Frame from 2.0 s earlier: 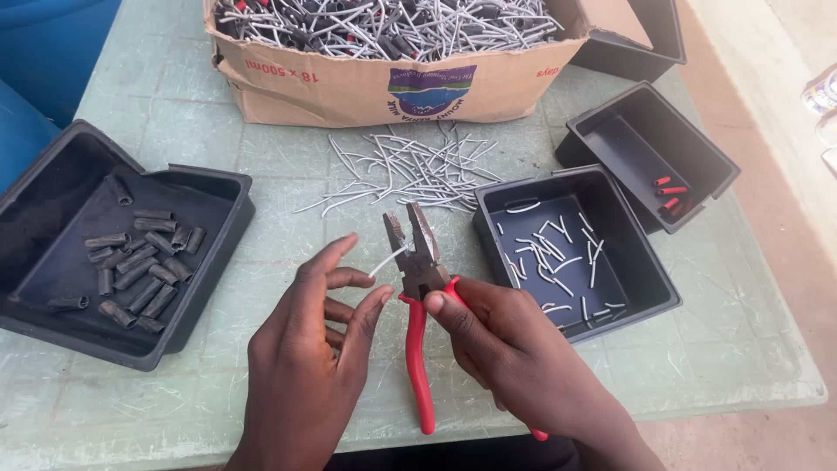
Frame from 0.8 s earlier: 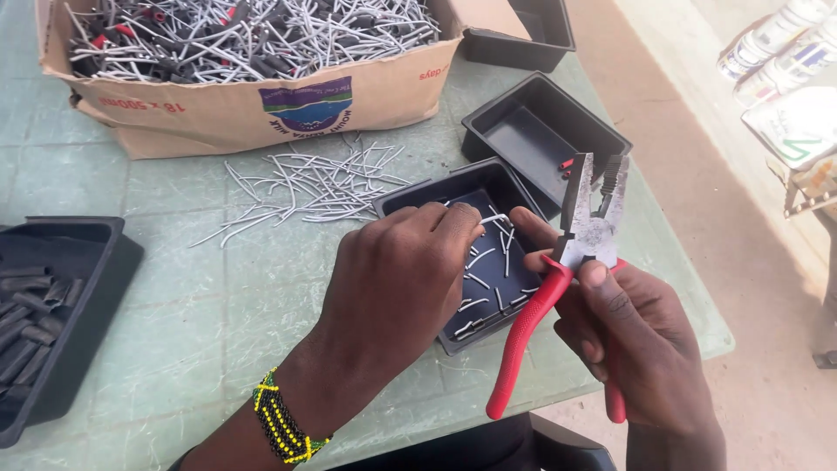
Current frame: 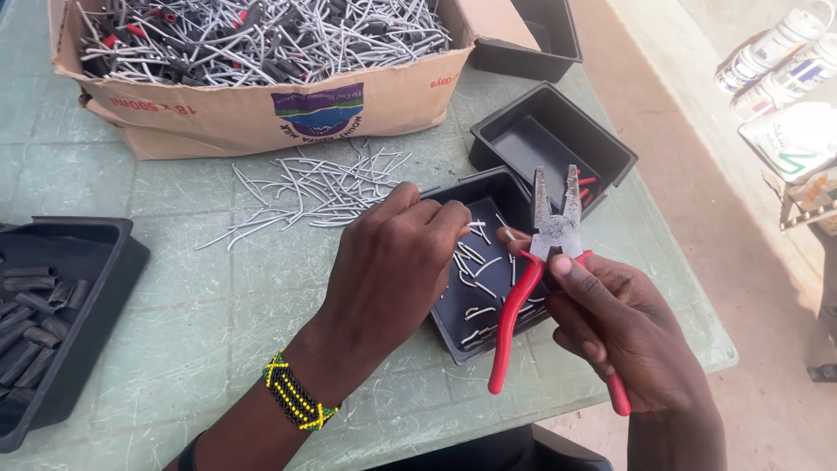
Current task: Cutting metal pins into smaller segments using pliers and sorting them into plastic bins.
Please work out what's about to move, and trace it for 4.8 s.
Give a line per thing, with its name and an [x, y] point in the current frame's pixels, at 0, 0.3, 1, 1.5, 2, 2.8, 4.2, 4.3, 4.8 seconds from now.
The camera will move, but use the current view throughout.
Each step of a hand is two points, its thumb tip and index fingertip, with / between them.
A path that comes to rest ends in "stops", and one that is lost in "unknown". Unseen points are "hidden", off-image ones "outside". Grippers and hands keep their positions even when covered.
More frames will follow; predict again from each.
red-handled pliers: [555, 258] [608, 269] [558, 349] [407, 397] [386, 395] [357, 393] [304, 359] [299, 370] [318, 376]
thin grey metal pin: [472, 226] [474, 199] hidden hidden hidden hidden hidden hidden hidden
thin grey metal pin: hidden hidden hidden hidden [269, 185] [296, 330] [287, 305] [271, 319] [283, 340]
left hand: [447, 219]/[454, 235] [441, 213]/[467, 199] [278, 175]/[285, 172] [219, 216]/[247, 208] [234, 218]/[256, 191] [245, 374]/[263, 330] unknown
right hand: [554, 255]/[555, 305] [610, 269]/[555, 284] [584, 350]/[511, 350] [450, 466]/[369, 399] unknown

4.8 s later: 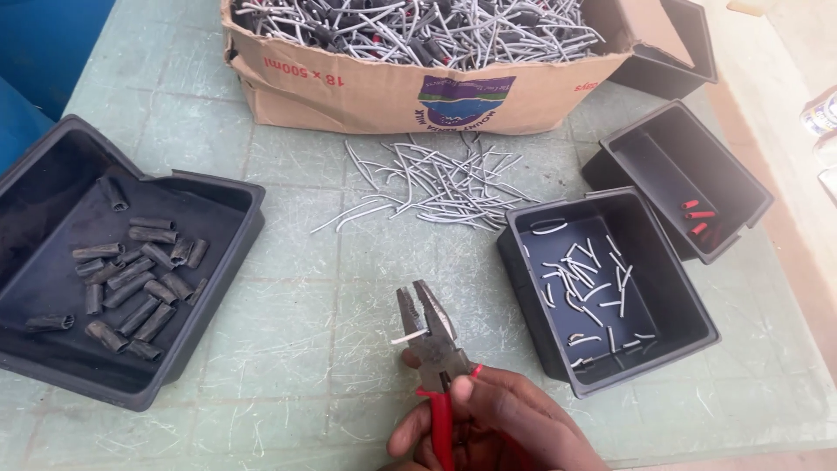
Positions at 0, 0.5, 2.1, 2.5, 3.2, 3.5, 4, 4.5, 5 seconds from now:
red-handled pliers: [450, 382] [460, 367] [525, 319] [521, 328] [502, 356] [500, 344] [477, 310] [470, 311] [465, 328]
thin grey metal pin: [413, 336] [420, 314] [502, 255] [508, 264] [501, 297] [504, 278] [465, 255] [451, 268] [439, 277]
right hand: [457, 383]/[396, 371] [491, 456]/[412, 419] [489, 363]/[479, 365] [504, 360]/[446, 354] [459, 364]/[427, 415] [461, 347]/[428, 388] [469, 318]/[501, 374] [459, 324]/[506, 373] [448, 337]/[490, 386]

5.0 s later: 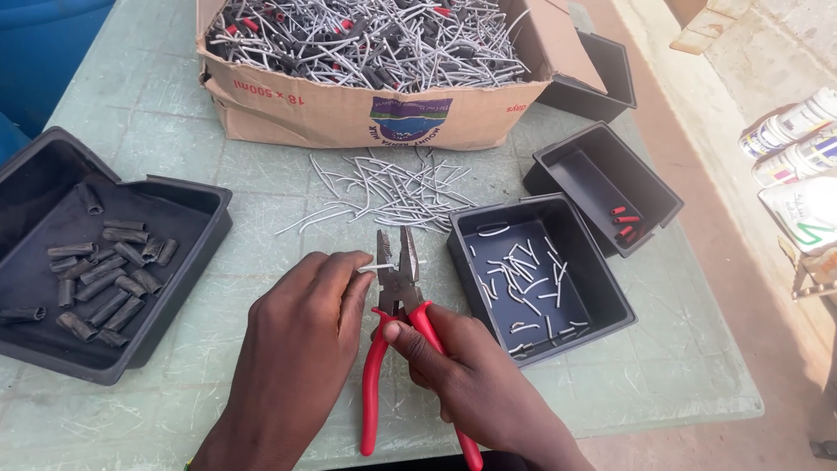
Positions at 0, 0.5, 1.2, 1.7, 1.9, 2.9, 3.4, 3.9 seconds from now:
red-handled pliers: [402, 313] [447, 336] [685, 323] [683, 299] [684, 297] [705, 305] [572, 383] [492, 415]
thin grey metal pin: [377, 267] [397, 256] [600, 269] [597, 268] [595, 275] hidden hidden hidden
left hand: [365, 278]/[369, 261] [366, 269]/[373, 258] [563, 277]/[562, 269] [597, 273]/[603, 304] [581, 278]/[585, 314] [354, 198]/[394, 169] [400, 230]/[395, 221] [397, 202]/[392, 207]
right hand: [386, 320]/[423, 363] [434, 349]/[463, 391] [687, 330]/[606, 279] [701, 307]/[616, 265] [692, 307]/[613, 270] [718, 303]/[635, 273] [587, 378]/[533, 412] [492, 434]/[434, 412]

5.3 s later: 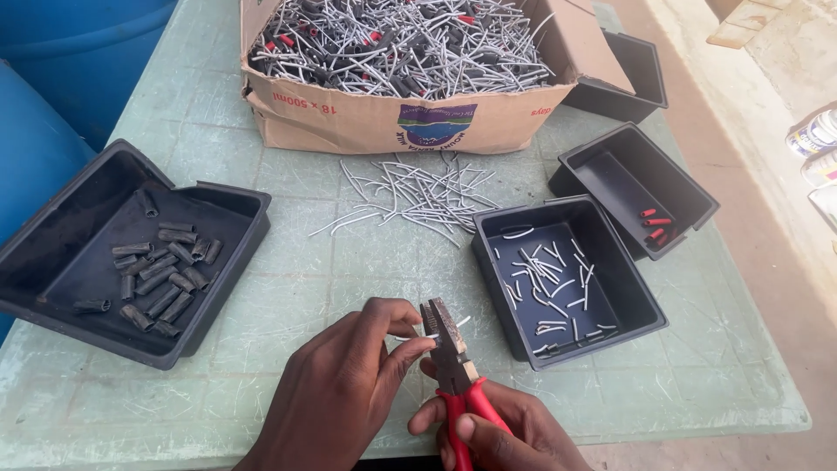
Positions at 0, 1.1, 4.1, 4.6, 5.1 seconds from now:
red-handled pliers: [463, 390] [456, 374] [449, 381] [443, 351] [471, 311]
thin grey metal pin: [447, 331] [438, 318] [442, 306] [433, 278] [448, 248]
left hand: [426, 344]/[409, 327] [375, 330]/[412, 315] unknown
right hand: [457, 421]/[418, 380] [446, 406]/[414, 348] [396, 384]/[432, 393] [403, 356]/[427, 379] [449, 326]/[473, 357]

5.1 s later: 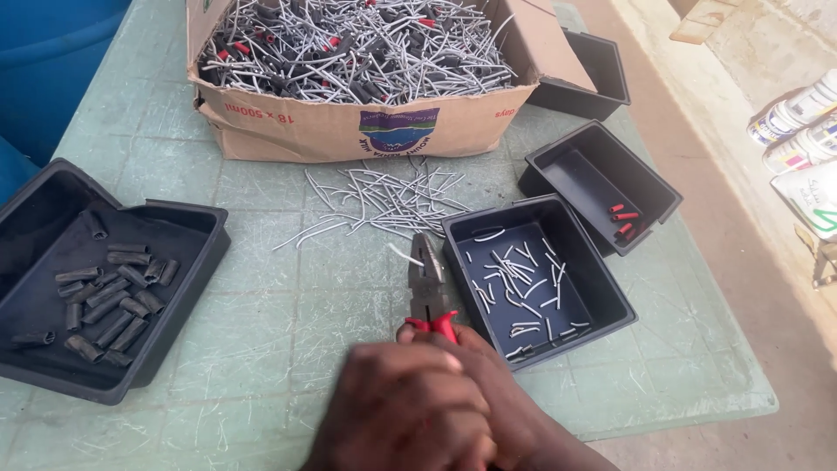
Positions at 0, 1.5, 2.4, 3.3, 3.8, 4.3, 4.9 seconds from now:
red-handled pliers: [433, 323] [403, 293] [558, 359] [506, 377] [497, 389] [506, 391] [707, 343]
thin grey metal pin: [409, 258] hidden hidden hidden [356, 245] [370, 215] [636, 316]
left hand: [485, 428]/[485, 420] [377, 345]/[373, 284] [390, 250]/[393, 250] [350, 253]/[380, 261] [364, 261]/[363, 241] [389, 228]/[394, 213] [648, 318]/[632, 324]
right hand: [415, 338]/[440, 370] [391, 290]/[388, 339] [553, 367]/[498, 339] [498, 381]/[454, 361] [489, 395]/[447, 376] [491, 399]/[459, 381] [607, 351]/[637, 319]

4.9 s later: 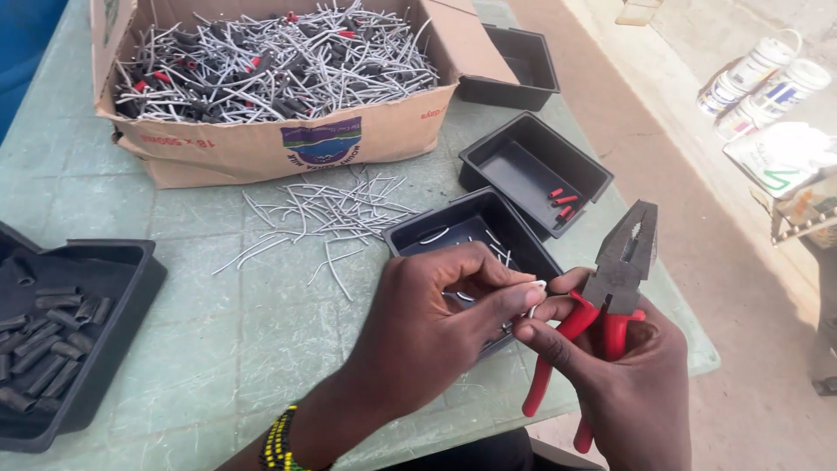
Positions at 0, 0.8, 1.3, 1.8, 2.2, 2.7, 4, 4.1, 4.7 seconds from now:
red-handled pliers: [605, 310] [611, 347] [487, 390] [385, 426] [352, 416] [376, 385] [383, 396] [398, 397] [382, 397]
thin grey metal pin: [335, 272] [335, 272] [334, 239] [316, 293] [333, 360] [337, 344] [358, 341] [369, 343] [348, 349]
left hand: [534, 293]/[525, 300] [322, 221]/[317, 222] [333, 252]/[316, 245] [286, 296]/[281, 303] [316, 369]/[300, 382] [317, 352]/[306, 367] [305, 369]/[304, 373] [310, 369]/[307, 375] [314, 379]/[298, 374]
right hand: [521, 329]/[548, 296] [586, 339]/[548, 346] unknown

